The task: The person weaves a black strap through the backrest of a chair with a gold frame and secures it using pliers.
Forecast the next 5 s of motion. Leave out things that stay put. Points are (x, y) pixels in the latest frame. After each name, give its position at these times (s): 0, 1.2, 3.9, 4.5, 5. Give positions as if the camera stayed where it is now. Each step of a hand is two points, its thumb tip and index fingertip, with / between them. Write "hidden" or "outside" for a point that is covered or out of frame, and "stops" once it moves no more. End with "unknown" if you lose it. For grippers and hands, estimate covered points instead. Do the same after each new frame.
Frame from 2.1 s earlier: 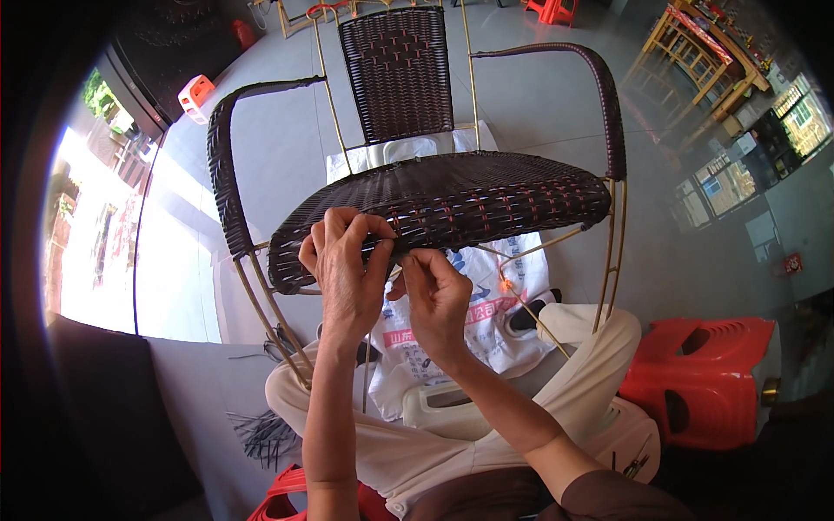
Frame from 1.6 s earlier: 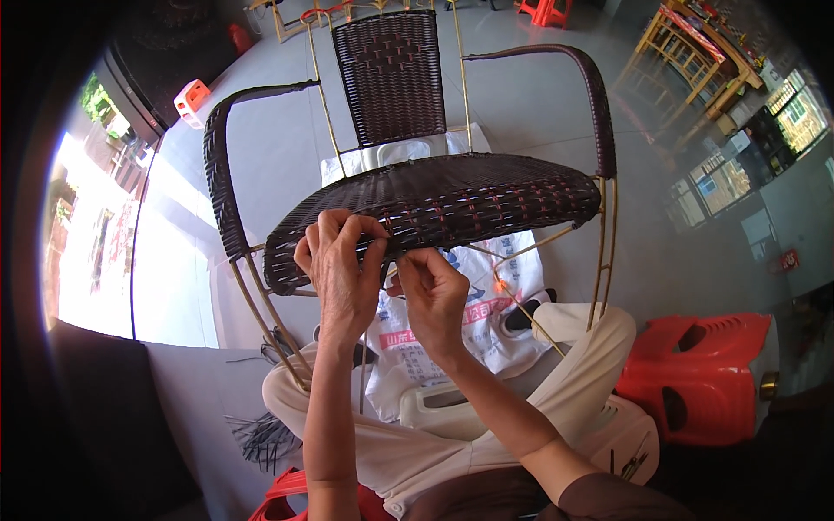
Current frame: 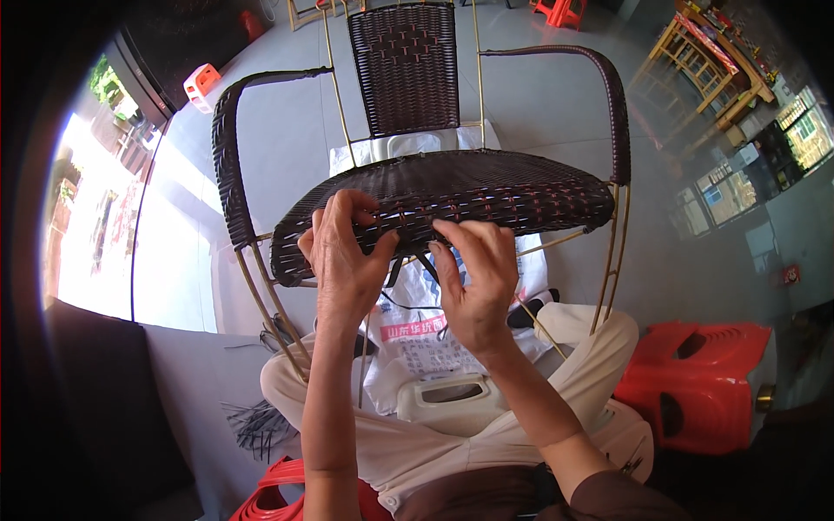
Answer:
black weaving strap: (427, 266) (496, 244) (707, 258) (602, 315) (525, 347)
woven chair with gold frame: (440, 186) (423, 196) (446, 186) (437, 192) (428, 196)
left hand: (388, 241)/(370, 210) (380, 188)/(394, 190) (416, 246)/(400, 193) (393, 265)/(371, 208) (390, 275)/(365, 212)
right hand: (433, 247)/(439, 229) outside unknown

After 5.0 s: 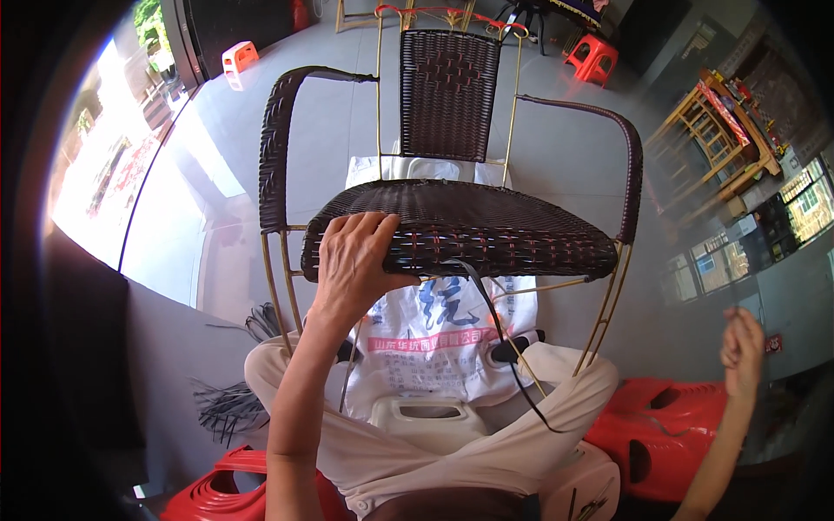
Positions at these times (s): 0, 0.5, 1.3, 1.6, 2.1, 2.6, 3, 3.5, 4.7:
black weaving strap: (513, 371) (471, 295) (412, 307) (408, 295) (512, 324) (453, 306) (460, 318) (447, 346) (437, 348)
left hand: (405, 281)/(395, 220) (399, 304)/(403, 235) (423, 237)/(428, 253) (420, 255)/(417, 243) (437, 283)/(429, 226) (419, 299)/(433, 222) (418, 300)/(427, 222) (414, 296)/(428, 222) (422, 296)/(420, 269)
right hand: (737, 319)/(730, 313) (499, 336)/(480, 324) (457, 338)/(459, 319) (401, 242)/(408, 226) (515, 282)/(503, 277) (456, 314)/(467, 293) (462, 320)/(472, 305) (445, 315)/(454, 306) (438, 308)/(450, 292)

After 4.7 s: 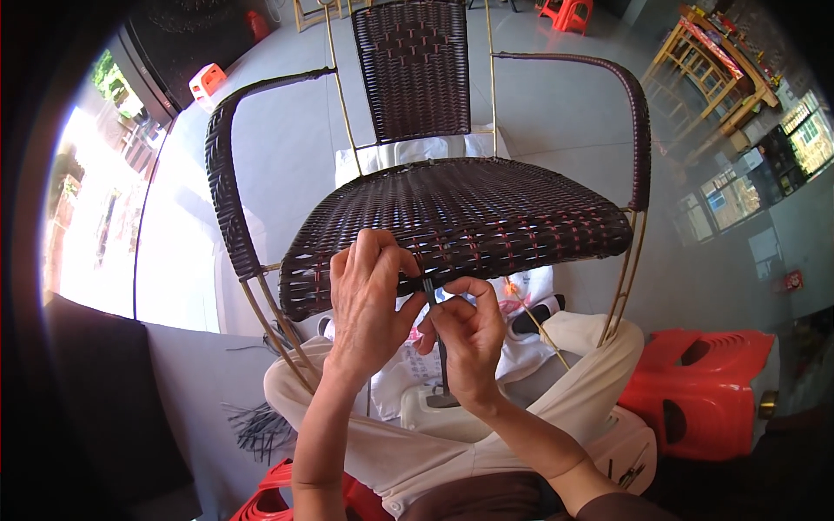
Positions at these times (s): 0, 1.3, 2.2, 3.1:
black weaving strap: (442, 352) (438, 351) (459, 361) (457, 364)
left hand: (417, 298)/(409, 271) (416, 301)/(410, 272) (410, 283)/(411, 273) (403, 278)/(403, 269)

